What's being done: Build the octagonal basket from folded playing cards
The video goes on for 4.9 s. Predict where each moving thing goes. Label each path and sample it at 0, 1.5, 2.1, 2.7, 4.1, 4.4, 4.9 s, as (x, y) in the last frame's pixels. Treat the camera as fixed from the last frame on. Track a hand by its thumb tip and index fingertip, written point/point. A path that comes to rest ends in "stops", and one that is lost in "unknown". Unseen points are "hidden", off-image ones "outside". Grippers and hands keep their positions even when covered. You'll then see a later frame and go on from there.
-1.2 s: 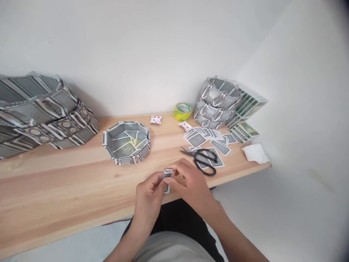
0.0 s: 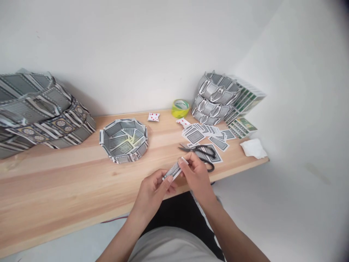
three of hearts playing card: (174, 170) (167, 194) (163, 188) (165, 168) (172, 165) (173, 166) (166, 162)
left hand: (173, 176)/(175, 178) (164, 189)/(159, 206) (156, 167)/(159, 177) (166, 166)/(165, 179) (173, 173)/(172, 176) (174, 173)/(170, 178) (170, 169)/(168, 168)
right hand: (179, 159)/(183, 166) (173, 181)/(180, 197) (171, 188)/(177, 205) (183, 168)/(182, 179) (177, 171)/(173, 174) (191, 162)/(185, 156) (204, 160)/(199, 152)

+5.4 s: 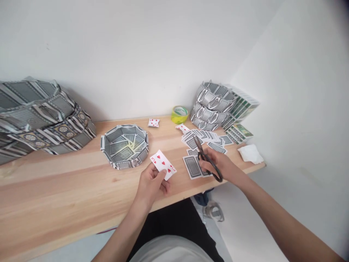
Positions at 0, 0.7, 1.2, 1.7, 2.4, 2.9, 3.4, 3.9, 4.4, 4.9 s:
three of hearts playing card: (163, 164) (165, 163) (170, 164) (170, 163) (171, 163) (171, 163) (170, 166) (170, 166) (170, 165) (174, 170)
black scissors: (206, 158) (201, 195) (203, 197) (201, 194) (200, 194) (201, 195) (200, 196) (200, 196) (199, 195) hidden
left hand: (169, 169)/(166, 170) (174, 168)/(171, 170) (178, 170)/(175, 170) (178, 171)/(176, 170) (179, 170)/(178, 170) (180, 170)/(178, 172) (178, 173)/(178, 177) (179, 174)/(177, 179) (177, 165)/(178, 177) (180, 171)/(180, 183)
right hand: (199, 163)/(202, 162) (194, 199)/(201, 197) (192, 198)/(201, 198) (191, 195)/(201, 197) (192, 198)/(202, 198) (193, 198)/(201, 200) (191, 197)/(201, 200) stops

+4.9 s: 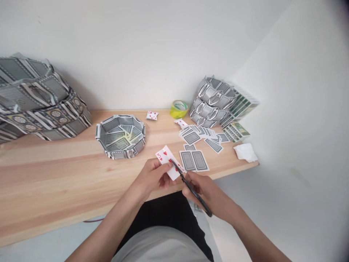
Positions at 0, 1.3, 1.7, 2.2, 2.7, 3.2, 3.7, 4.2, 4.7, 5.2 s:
three of hearts playing card: (170, 162) (171, 165) (172, 167) (172, 169) (167, 167) (167, 167) (166, 168) (165, 166) (159, 165) (133, 180)
black scissors: hidden (189, 184) (189, 185) (187, 185) (184, 182) (184, 180) (181, 180) (181, 176) (183, 166) (191, 135)
left hand: (175, 163)/(175, 175) (178, 165)/(175, 179) (169, 158)/(168, 168) (170, 160)/(168, 171) (164, 157)/(162, 167) (165, 158)/(164, 168) (164, 159)/(163, 168) (164, 158)/(163, 168) (157, 155)/(158, 164) (129, 174)/(130, 189)

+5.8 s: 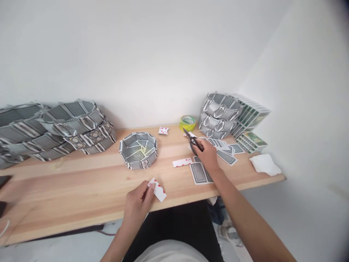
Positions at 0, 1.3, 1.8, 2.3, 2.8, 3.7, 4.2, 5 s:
three of hearts playing card: (158, 190) (161, 190) (159, 189) (155, 190) (155, 190) (166, 152) stops
black scissors: (194, 141) (196, 144) (190, 144) (186, 146) (183, 148) (205, 137) (202, 137) (188, 142)
gray-backed red-suit playing card: (198, 173) (198, 173) (198, 173) (198, 173) (198, 173) (198, 173) (186, 186) hidden
left hand: (154, 186)/(150, 198) (156, 187)/(153, 197) (154, 186)/(155, 192) (150, 186)/(151, 196) (150, 182)/(152, 190) (183, 168)/(183, 159) (188, 202)/(191, 185) (173, 161)/(174, 164)
right hand: (194, 145)/(193, 141) (195, 147)/(193, 144) (191, 151)/(189, 148) (189, 150)/(189, 147) (187, 151)/(187, 148) (204, 140)/(203, 136) (200, 142)/(199, 139) (195, 144)/(191, 144)

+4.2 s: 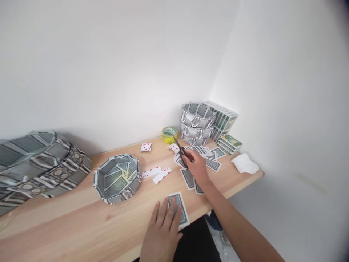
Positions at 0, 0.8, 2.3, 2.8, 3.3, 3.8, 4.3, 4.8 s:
black scissors: (183, 153) (174, 160) (176, 165) stops
queen playing card: hidden (164, 188) (181, 184) stops
gray-backed red-suit playing card: (178, 209) hidden (166, 168) (150, 204) (140, 220) stops
left hand: (181, 229)/(182, 207) (157, 187)/(160, 189) (158, 167)/(158, 166) (137, 213)/(136, 218) (128, 238)/(133, 236) (128, 226)/(125, 237) (129, 224)/(126, 232) (134, 250)/(143, 232)
right hand: (183, 155)/(182, 152) (179, 160)/(175, 160) (171, 160)/(174, 164) (154, 206)/(152, 204) (146, 222)/(143, 225) (146, 214)/(146, 220) (147, 213)/(142, 214) (148, 211)/(145, 213)

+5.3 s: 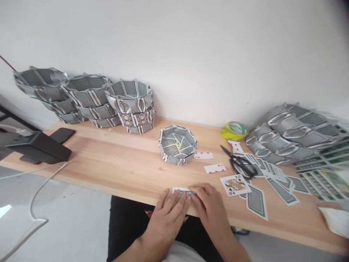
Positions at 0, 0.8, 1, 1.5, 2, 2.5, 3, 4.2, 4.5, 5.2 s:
gray-backed red-suit playing card: (183, 192) (185, 211) (191, 210) (189, 199) (188, 191) (191, 186) (190, 187) (188, 191) (184, 188) (188, 195)
left hand: (183, 213)/(190, 200) (181, 217)/(187, 211) (185, 209)/(189, 209) (187, 198)/(190, 205) (190, 186)/(188, 193) (186, 182)/(188, 179) (186, 191)/(187, 182) (185, 190)/(189, 190) (183, 185)/(185, 192) (184, 187)/(180, 194)
right hand: (194, 195)/(189, 192) (190, 212)/(185, 208) (193, 209)/(189, 208) (194, 197)/(192, 203) (197, 185)/(197, 197) (200, 181)/(201, 196) (200, 183)/(202, 198) (190, 189)/(189, 196) (186, 186)/(185, 194) (192, 193)/(198, 210)

